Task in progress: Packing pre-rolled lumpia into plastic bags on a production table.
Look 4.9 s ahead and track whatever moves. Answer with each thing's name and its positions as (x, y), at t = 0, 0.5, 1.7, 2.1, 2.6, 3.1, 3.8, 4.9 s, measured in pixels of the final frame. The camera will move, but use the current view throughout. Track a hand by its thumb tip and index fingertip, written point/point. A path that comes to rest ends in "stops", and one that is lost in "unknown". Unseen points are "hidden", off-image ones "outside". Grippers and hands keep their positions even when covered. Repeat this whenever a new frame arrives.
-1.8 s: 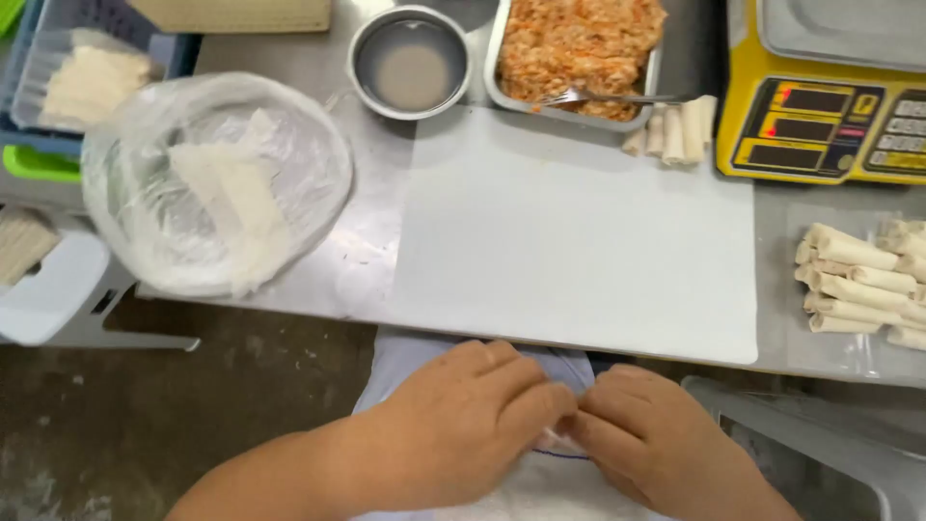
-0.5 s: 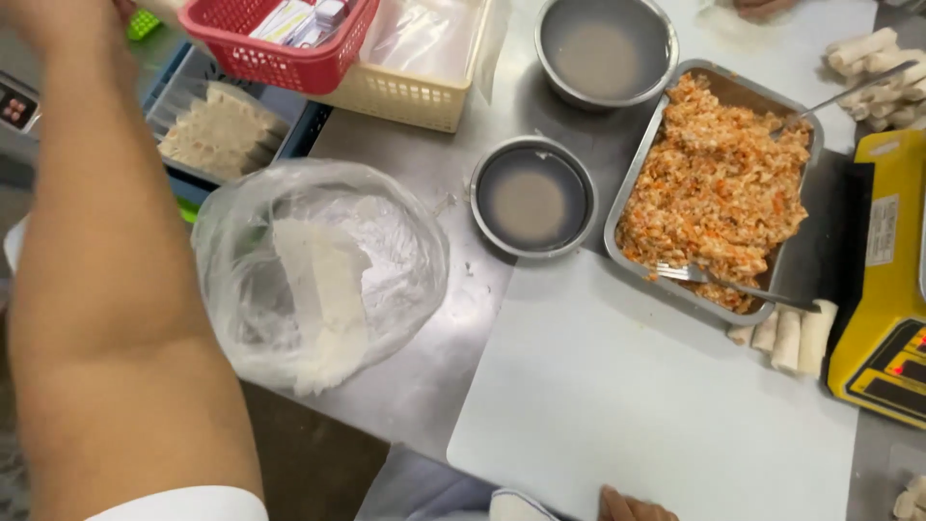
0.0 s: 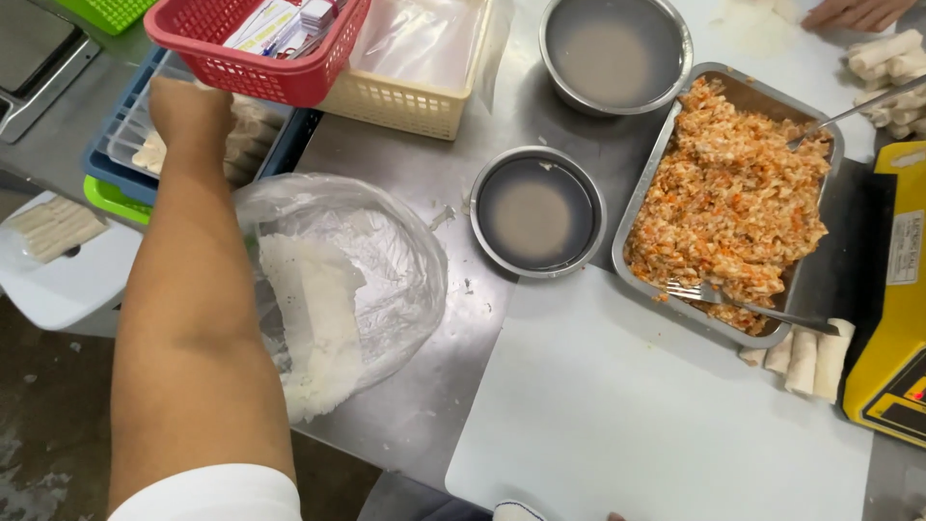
filled bag of lumpia: (195, 137) (216, 134) stops
empty clear plastic bag: (415, 39) (415, 39) (460, 30) (576, 320) (358, 9) (438, 38) hidden (414, 48)
left hand: (214, 114)/(193, 104) (128, 61)/(120, 61) (424, 60)/(418, 72) (495, 319)/(492, 325) outside (442, 75)/(420, 66) unknown

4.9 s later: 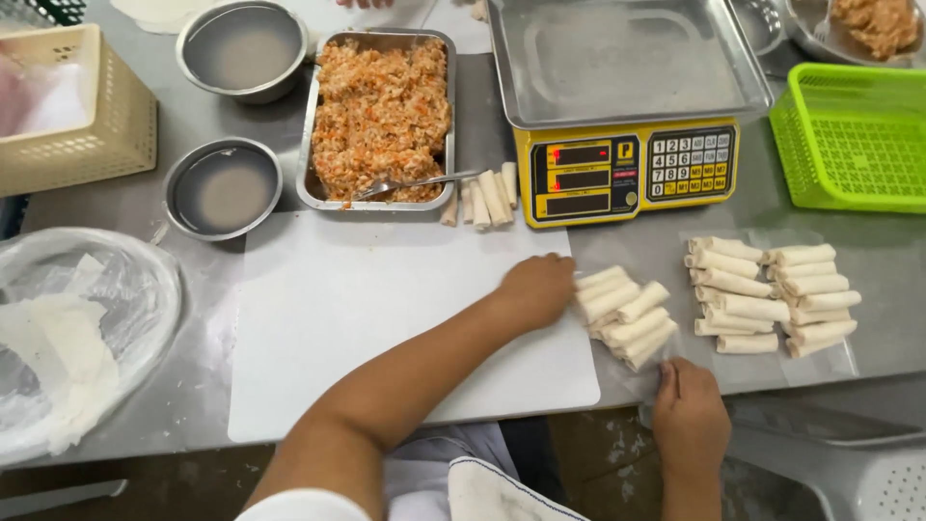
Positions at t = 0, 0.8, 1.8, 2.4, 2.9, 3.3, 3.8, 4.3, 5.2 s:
clear plastic packing bag: (625, 330) (566, 305) (429, 318) (235, 350) (324, 422) (284, 437) (324, 392) (339, 401) (330, 401)
pile of lumpia rolls: (625, 316) (550, 312) (514, 325) stops
left hand: (557, 288)/(566, 280) (508, 306)/(506, 302) (402, 286)/(406, 288) (195, 308)/(192, 307) (321, 422)/(324, 419) (266, 409)/(278, 411) (284, 412)/(288, 376) (269, 392)/(274, 400) (260, 398)/(263, 396)
right hand: (670, 369)/(670, 363) (526, 317)/(586, 272) (569, 309)/(565, 284) (586, 311)/(575, 292) (326, 432)/(312, 362) (316, 427)/(316, 407) (378, 367)/(378, 359) (409, 375)/(412, 354) (410, 375)/(406, 365)

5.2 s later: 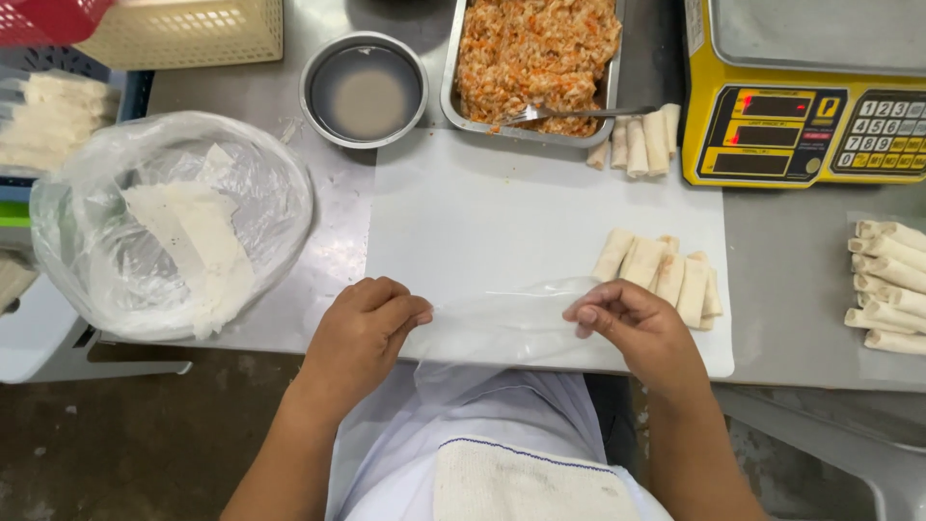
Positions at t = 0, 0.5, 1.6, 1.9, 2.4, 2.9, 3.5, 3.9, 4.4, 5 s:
clear plastic packing bag: (499, 330) (485, 315) (395, 238) (380, 218) (394, 234) stops
row of six lumpia rolls: hidden hidden hidden hidden (590, 285) (571, 290) (578, 286) (575, 307) (552, 311) (541, 325)
left hand: (426, 315)/(425, 313) (432, 329)/(408, 285) (413, 274)/(413, 259) (398, 255)/(406, 253) (588, 327)/(574, 258) (569, 316)/(560, 269) (565, 313)/(557, 272) (564, 308)/(553, 291) (544, 318)/(545, 287) (533, 299)/(527, 299)
right hand: (582, 317)/(573, 306) (561, 330)/(553, 339) (570, 275)/(563, 259) (577, 286)/(592, 253) (621, 276)/(648, 244) (583, 311)/(607, 268) (580, 315)/(581, 294) (624, 300)/(627, 278) (584, 321)/(587, 302) (553, 343)/(553, 318)

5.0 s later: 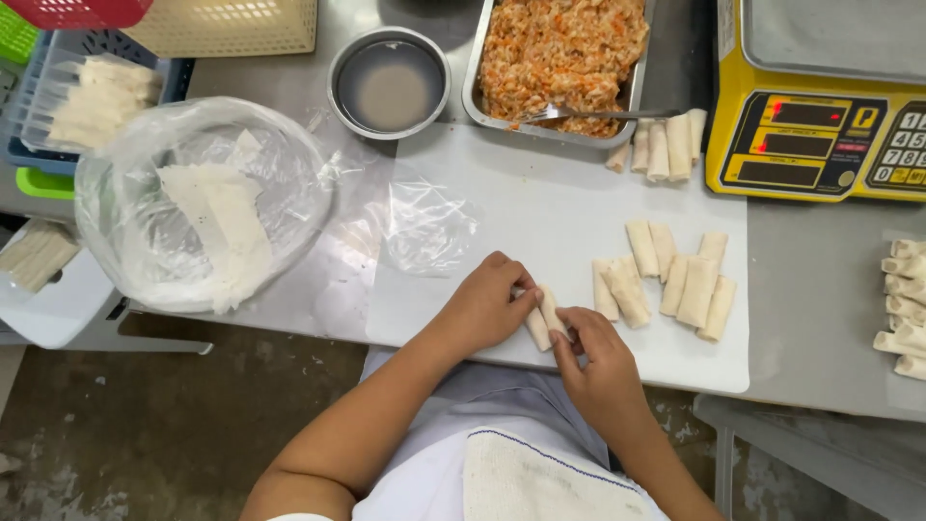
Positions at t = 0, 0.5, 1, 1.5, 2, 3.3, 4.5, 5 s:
left hand: (537, 292)/(532, 293) (542, 325)/(553, 292) (560, 350)/(556, 293) (564, 355)/(552, 295) (560, 352)/(555, 289) (577, 347)/(560, 284) (575, 343)/(563, 283) (581, 348)/(567, 280)
right hand: (555, 337)/(556, 313) (550, 342)/(546, 314) (558, 342)/(551, 313) (599, 313)/(602, 291) (623, 284)/(636, 261) (592, 321)/(597, 303) (569, 327)/(568, 308) (581, 330)/(582, 309)

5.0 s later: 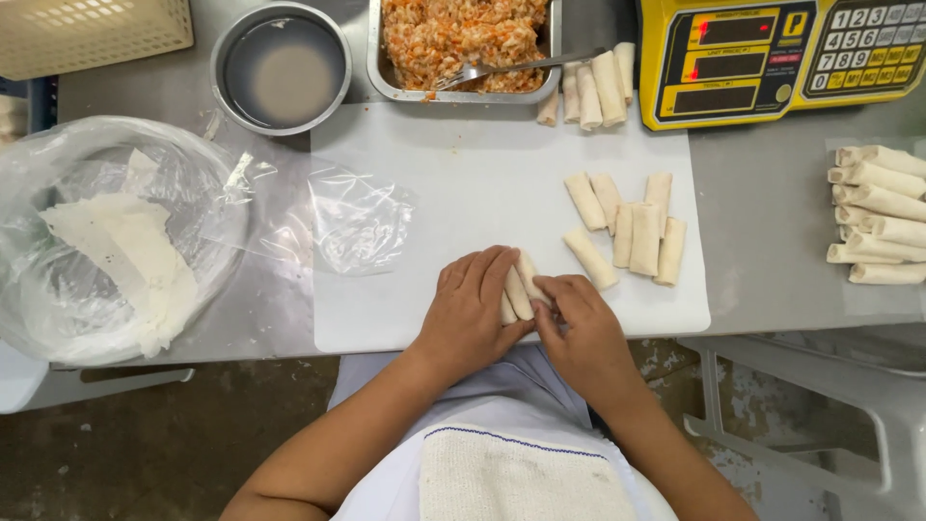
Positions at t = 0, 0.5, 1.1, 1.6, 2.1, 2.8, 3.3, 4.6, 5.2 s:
left hand: (541, 320)/(514, 252) (550, 319)/(527, 250) (570, 195)/(592, 179) (538, 236)/(553, 232) (535, 249)/(546, 253) (480, 341)/(473, 278) (487, 323)/(479, 263) (507, 313)/(506, 255) (486, 253)/(479, 216)
right hand: (537, 302)/(535, 280) (573, 284)/(574, 268) (602, 280)/(604, 267) (609, 274)/(613, 259) (569, 284)/(569, 268) (560, 293)/(561, 266) (557, 294)/(558, 265) (488, 320)/(488, 247) (491, 316)/(501, 234)

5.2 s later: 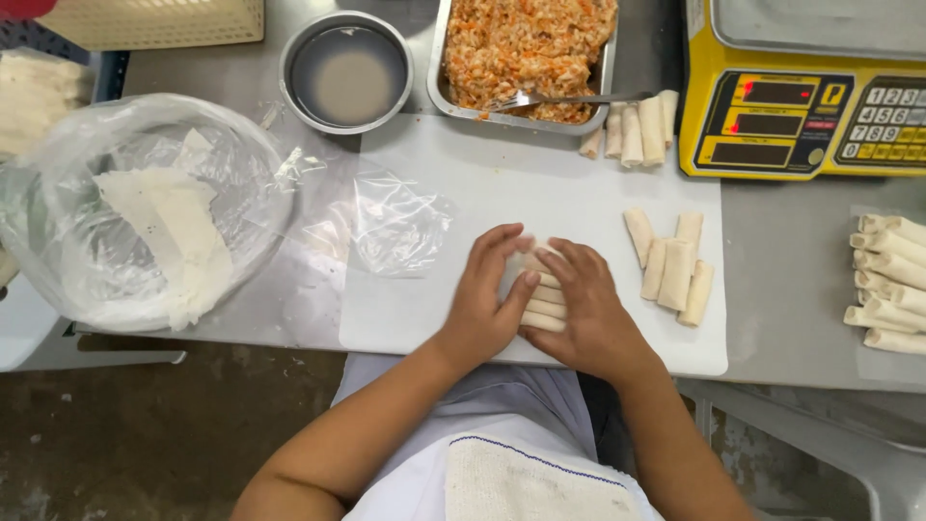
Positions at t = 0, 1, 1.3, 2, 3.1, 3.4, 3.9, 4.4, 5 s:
clear plastic packing bag: (376, 220) (358, 216) (370, 230) (350, 220) (356, 221) (359, 218) (455, 250) (457, 254) (442, 247)
row of six lumpia rolls: (541, 294) (513, 289) (455, 311) (431, 258) (402, 264) (414, 258) (469, 278) (464, 282) (457, 254)
left hand: (525, 270)/(521, 233) (410, 277)/(426, 262) (396, 282)/(402, 260) (390, 292)/(389, 284) (356, 316)/(370, 284) (436, 298)/(415, 264) (481, 325)/(462, 285) (439, 333)/(442, 329) (476, 336)/(466, 306)
right hand: (517, 332)/(539, 253) (501, 336)/(503, 255) (464, 353)/(433, 290) (412, 312)/(431, 271) (458, 280)/(469, 265) (447, 237)/(449, 232) (514, 315)/(521, 315) (451, 332)/(464, 281) (491, 297)/(500, 257)

